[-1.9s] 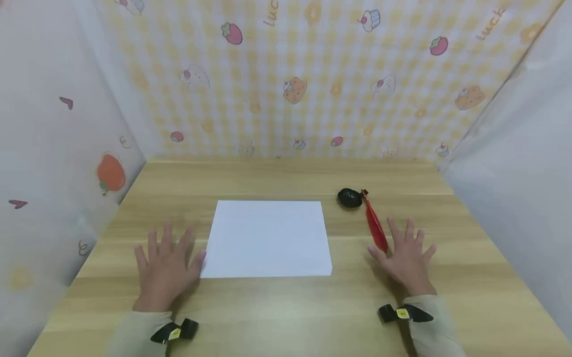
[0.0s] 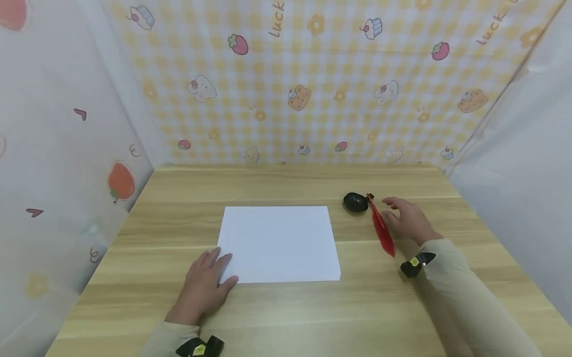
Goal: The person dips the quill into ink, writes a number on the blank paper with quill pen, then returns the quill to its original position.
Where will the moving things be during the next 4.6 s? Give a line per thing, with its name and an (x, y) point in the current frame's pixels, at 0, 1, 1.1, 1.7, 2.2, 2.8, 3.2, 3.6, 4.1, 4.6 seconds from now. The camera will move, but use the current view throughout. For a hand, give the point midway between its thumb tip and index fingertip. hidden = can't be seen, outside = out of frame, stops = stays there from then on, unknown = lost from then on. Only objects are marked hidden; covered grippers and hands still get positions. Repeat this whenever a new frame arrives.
right hand: (382, 208) (376, 206) (375, 206) (373, 206) (371, 208) (370, 211) (371, 213) (373, 214) (375, 210) (374, 208)

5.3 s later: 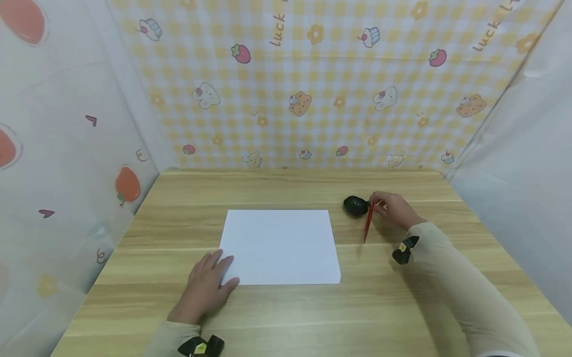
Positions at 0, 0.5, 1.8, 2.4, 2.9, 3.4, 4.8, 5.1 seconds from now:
red feather quill pen: (368, 222) (368, 213) (386, 201) (403, 193) (408, 190) (408, 189) (397, 188) (394, 187)
right hand: (370, 206) (368, 200) (370, 193) (371, 190) (374, 188) (374, 188) (366, 194) (364, 195)

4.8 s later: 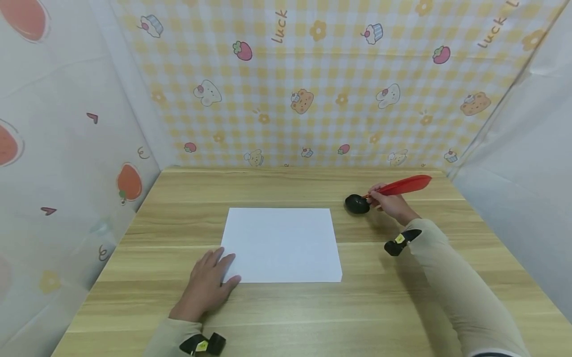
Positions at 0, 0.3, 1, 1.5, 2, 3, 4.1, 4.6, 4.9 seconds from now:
red feather quill pen: (399, 186) (396, 186) (387, 187) (384, 186) (383, 186) (386, 185) (373, 183) (361, 185) (351, 188)
right hand: (368, 192) (366, 193) (362, 196) (361, 197) (360, 198) (360, 194) (342, 192) (331, 195) (321, 198)

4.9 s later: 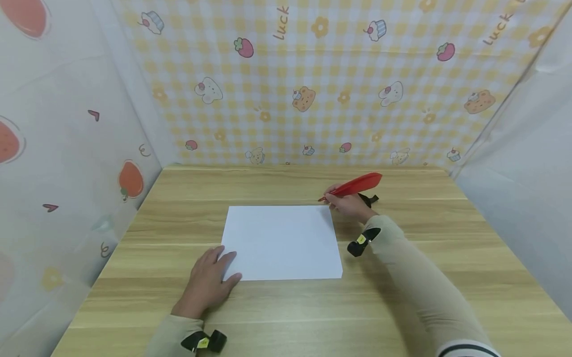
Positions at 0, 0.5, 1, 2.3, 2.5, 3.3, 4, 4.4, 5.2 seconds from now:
red feather quill pen: (353, 186) (339, 190) (328, 193) (309, 193) (308, 195) (305, 197) stops
right hand: (322, 196) (309, 200) (297, 201) (280, 201) (279, 203) stops

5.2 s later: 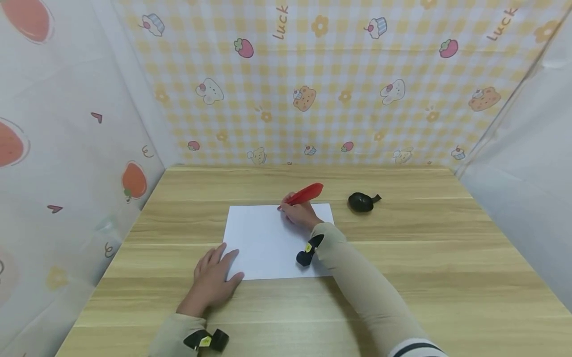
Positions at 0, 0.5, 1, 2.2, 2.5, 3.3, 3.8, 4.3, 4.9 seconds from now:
right hand: (278, 205) (279, 206) (278, 207) (278, 210) (277, 212) (278, 217) stops

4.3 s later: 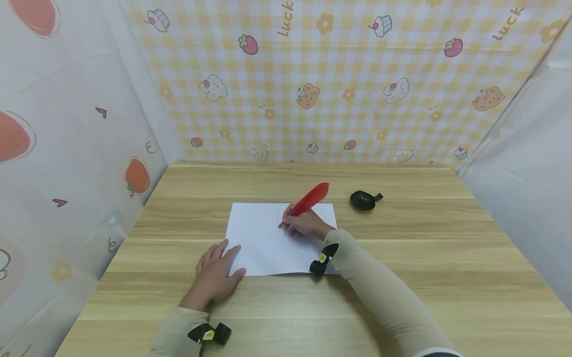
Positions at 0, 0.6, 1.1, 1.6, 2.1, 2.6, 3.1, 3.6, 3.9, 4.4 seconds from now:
red feather quill pen: (306, 202) (308, 201) (307, 203) (308, 203) (308, 206) (310, 208) (311, 212) (313, 214) (313, 217) (315, 220)
right hand: (280, 221) (281, 217) (280, 218) (281, 221) (281, 225) (282, 228) (284, 232) (285, 237) (286, 240) (288, 244)

